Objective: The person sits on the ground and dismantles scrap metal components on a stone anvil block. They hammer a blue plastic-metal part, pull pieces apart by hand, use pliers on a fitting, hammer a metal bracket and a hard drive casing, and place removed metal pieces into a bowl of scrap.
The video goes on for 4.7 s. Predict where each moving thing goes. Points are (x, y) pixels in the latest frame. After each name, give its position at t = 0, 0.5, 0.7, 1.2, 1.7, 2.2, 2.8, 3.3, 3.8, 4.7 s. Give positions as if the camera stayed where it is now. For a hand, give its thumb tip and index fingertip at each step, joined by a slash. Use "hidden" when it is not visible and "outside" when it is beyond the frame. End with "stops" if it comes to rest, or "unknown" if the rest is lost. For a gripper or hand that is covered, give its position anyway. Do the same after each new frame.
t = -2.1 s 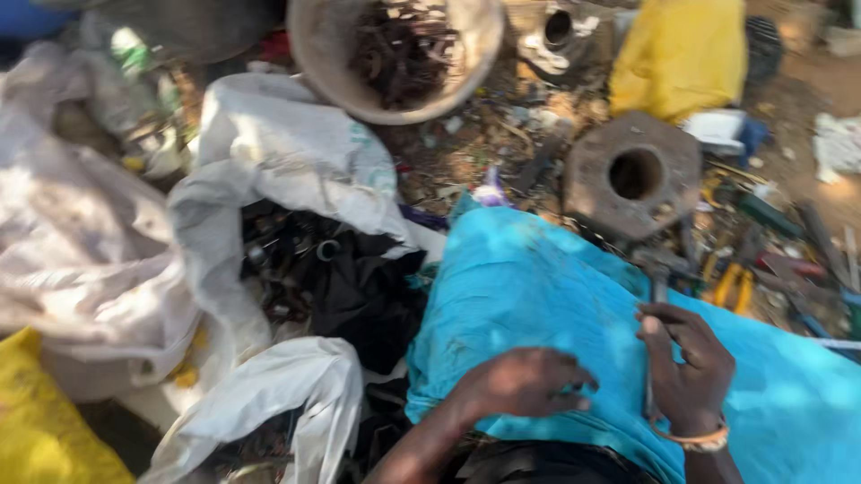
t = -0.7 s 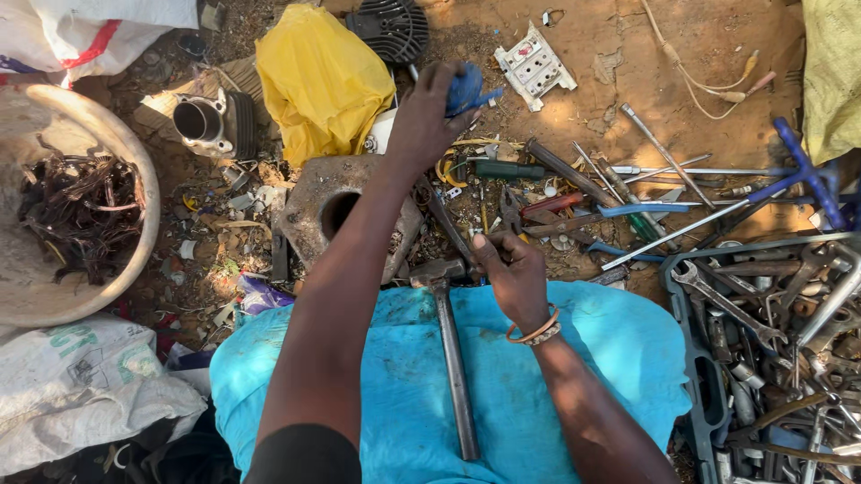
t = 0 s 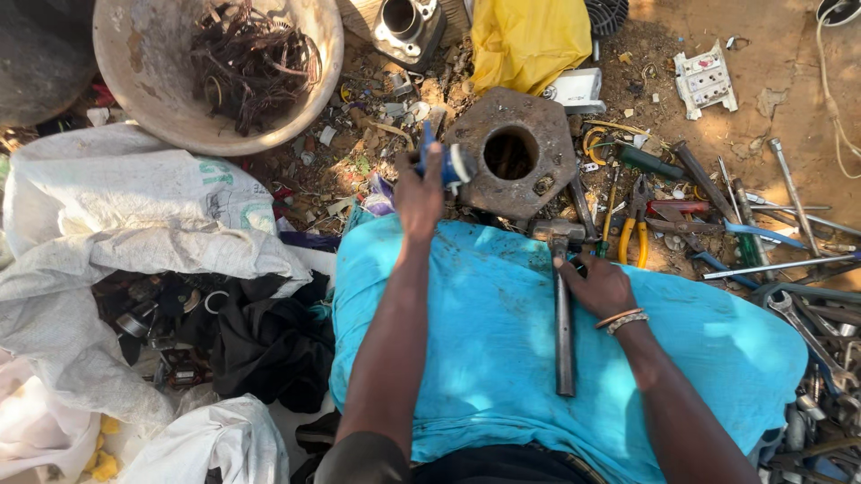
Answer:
metal-handled hammer: (562, 293) (466, 302) (466, 302) (502, 296) (372, 215) (318, 177) (362, 180) (385, 173) (420, 172) (458, 159)
left hand: (436, 146)/(408, 154) (451, 157)/(421, 144) (414, 132)/(407, 134) (402, 140)/(408, 145) (405, 139)/(411, 145) (406, 138)/(412, 142) (410, 130)/(426, 117) (408, 133)/(420, 124) (410, 126)/(421, 127) (400, 137)/(407, 135)
right hand: (556, 263)/(577, 268) (463, 193)/(487, 157) (517, 231)/(554, 214) (557, 264)/(556, 275) (511, 253)/(545, 197) (477, 212)/(511, 159) (464, 214)/(488, 161) (466, 204)/(494, 152) (472, 210)/(500, 161) (481, 215)/(504, 161)

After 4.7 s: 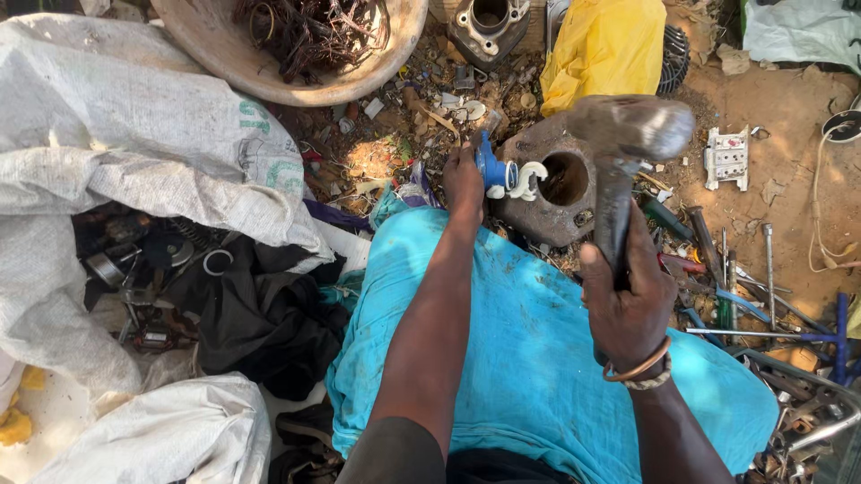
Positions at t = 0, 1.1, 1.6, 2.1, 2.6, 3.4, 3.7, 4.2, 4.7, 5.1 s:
metal-handled hammer: (615, 202) (591, 311) stops
blue gas regulator body: (492, 169) (476, 156) (473, 156) (477, 159) (541, 191) (497, 165) (494, 161) (517, 161) (493, 168) (477, 166)
white plastic collar: (530, 180) hidden (571, 188) (702, 267) hidden hidden hidden hidden hidden hidden
coiled metal spring: (511, 175) (491, 153) (489, 151) (493, 155) (555, 212) (612, 227) (191, 260) hidden hidden hidden
small white knob: (495, 192) (483, 174) (483, 172) (484, 177) hidden hidden (492, 189) (487, 192) (482, 195) (475, 190)
left hand: (463, 139)/(462, 137) (451, 126)/(463, 126) (445, 129)/(461, 128) (451, 131)/(468, 131) (551, 186)/(545, 159) (480, 142)/(490, 139) (464, 131)/(486, 129) (533, 168)/(523, 139) (488, 140)/(488, 132) (455, 137)/(461, 137)
right hand: (588, 255)/(627, 208) (540, 170)/(541, 170) (575, 169)/(578, 156) (668, 241)/(653, 237) (616, 226)/(580, 214) (635, 203)/(600, 201) (507, 232)/(526, 190) (601, 260)/(584, 247) (567, 225)/(569, 212) (509, 199)/(512, 187)

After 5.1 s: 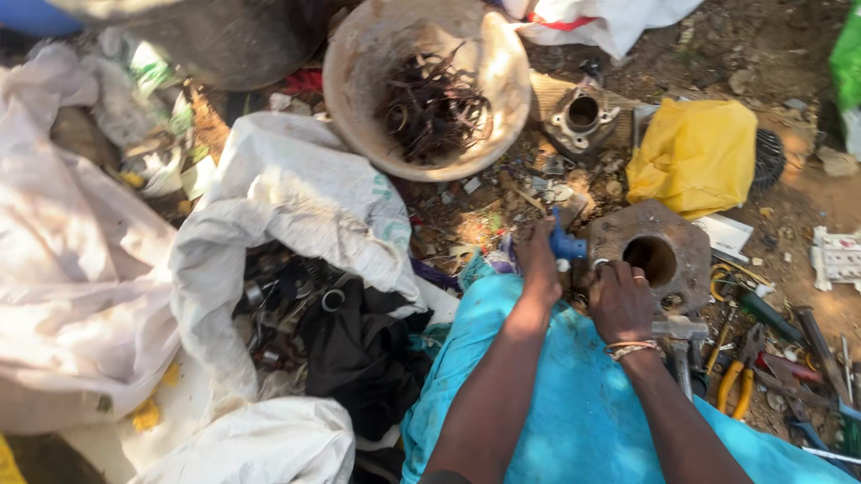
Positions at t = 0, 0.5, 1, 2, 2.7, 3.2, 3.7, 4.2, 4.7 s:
metal-handled hammer: (681, 363) (681, 363) (681, 363) (681, 363) (676, 423) (637, 327) (622, 330) (624, 329) (670, 379)
blue gas regulator body: (566, 243) (568, 253) (606, 262) (601, 258) (579, 257) (585, 257) stops
small white knob: (562, 265) (564, 272) (607, 285) hidden (600, 266) hidden hidden hidden (601, 276)
left hand: (547, 216)/(552, 216) (552, 212)/(556, 213) (611, 241)/(594, 228) (605, 241)/(592, 240) (564, 228)/(568, 248) (566, 228)/(566, 263) (566, 232)/(569, 254) (563, 233)/(571, 241) (558, 233)/(575, 243)
right hand: (596, 277)/(600, 266) (473, 309)/(491, 282) (614, 294)/(631, 276) (618, 302)/(622, 275) (654, 385)/(647, 371) (616, 334)/(662, 292) (605, 339)/(639, 301) (605, 340)/(648, 300) (655, 363)/(682, 332)

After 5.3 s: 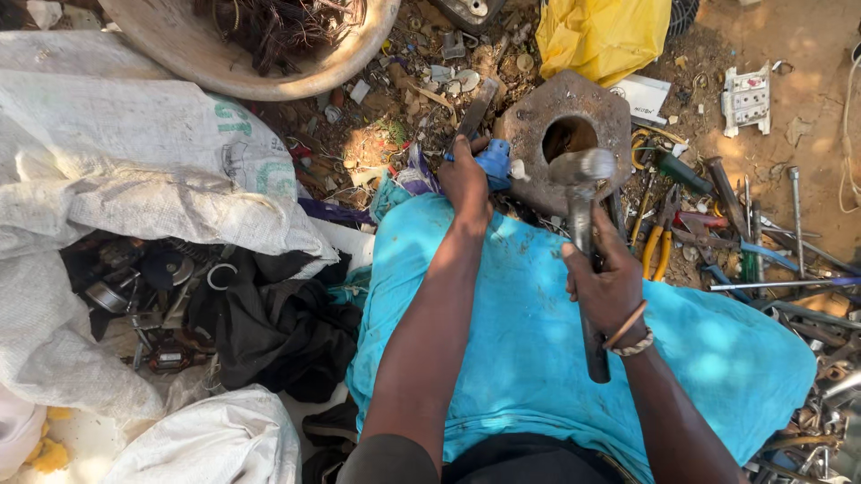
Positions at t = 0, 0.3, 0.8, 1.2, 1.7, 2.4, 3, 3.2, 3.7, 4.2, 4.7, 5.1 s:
metal-handled hammer: (584, 242) (602, 270) (613, 207) (613, 207) (605, 272) (600, 273) (736, 225) (602, 202) (617, 194) (618, 193) (675, 179) outside
blue gas regulator body: (494, 163) (497, 164) (511, 187) (495, 168) (503, 134) (505, 139) (526, 148) stops
small white knob: (518, 169) (525, 174) (547, 208) hidden hidden hidden hidden hidden hidden hidden hidden hidden
round blue regulator cover: hidden hidden hidden hidden (510, 141) (519, 140) (539, 148) (544, 152) stops
left hand: (459, 137)/(486, 140) (460, 134)/(492, 136) (494, 141)/(525, 149) (461, 135)/(495, 136) (485, 131)/(481, 104) (496, 118)/(477, 111) (503, 116)/(495, 125) (504, 119)/(495, 123) (503, 119)/(482, 107) (505, 120)/(480, 99) stops
right hand: (568, 253)/(591, 209) (603, 255)/(594, 232) (557, 218)/(551, 209) (771, 297)/(753, 289) (606, 277)/(627, 253) (608, 261)/(577, 253) (683, 270)/(690, 233) (596, 223)/(612, 201) (612, 213)/(627, 198) (627, 219)/(649, 205) (625, 211)/(641, 195) (738, 225)/(753, 195)

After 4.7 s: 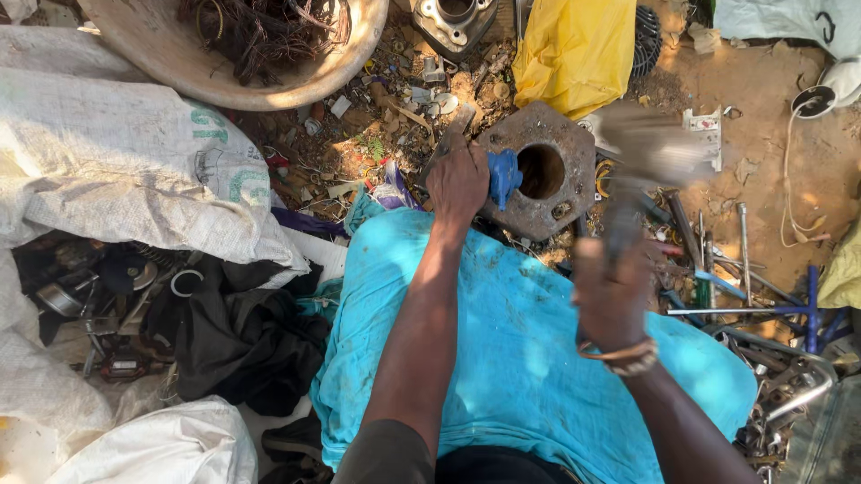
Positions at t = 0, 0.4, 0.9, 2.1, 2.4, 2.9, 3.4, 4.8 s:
metal-handled hammer: (626, 208) (792, 239) (806, 252) (574, 291) (561, 293) stops
blue gas regulator body: (499, 175) (500, 175) (500, 177) (461, 151) (458, 144) (467, 136) (456, 141) (468, 133)
round blue regulator cover: (513, 177) (513, 176) (513, 179) (520, 175) (520, 175) (610, 174) (616, 65) hidden
metal diaphragm disc with black rim: hidden hidden hidden (467, 145) (463, 141) (475, 129) (462, 133) (476, 127)
left hand: (475, 142)/(453, 123) (476, 143)/(454, 122) (478, 143)/(468, 146) (430, 131)/(444, 139) (441, 141)/(450, 133) (432, 128)/(450, 137) (420, 134)/(437, 139) (436, 122)/(456, 134)
right hand: (580, 236)/(596, 221) (677, 254)/(691, 226) (721, 256)/(736, 228) (576, 294)/(553, 287) (570, 218)/(574, 218) (620, 186)/(619, 181) (612, 104)/(626, 91) unknown

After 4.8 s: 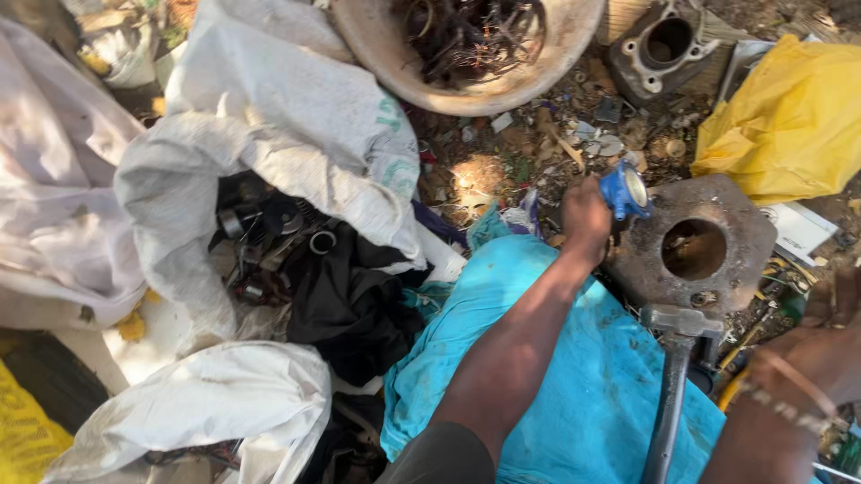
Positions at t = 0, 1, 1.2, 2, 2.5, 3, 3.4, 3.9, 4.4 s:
blue gas regulator body: (623, 190) (655, 304) (659, 300) (677, 256) (690, 261) (704, 319) (725, 306) (730, 313) (756, 314)
metal diaphragm disc with black rim: (635, 186) (660, 308) (668, 302) (786, 310) hidden hidden hidden hidden hidden
left hand: (591, 168)/(609, 187) (674, 257)/(669, 271) (667, 251)/(672, 255) (663, 210)/(674, 212) (686, 221)/(676, 231) (687, 270)/(687, 275) (708, 323)/(735, 274) (707, 332)/(748, 277) (620, 191)/(618, 176)

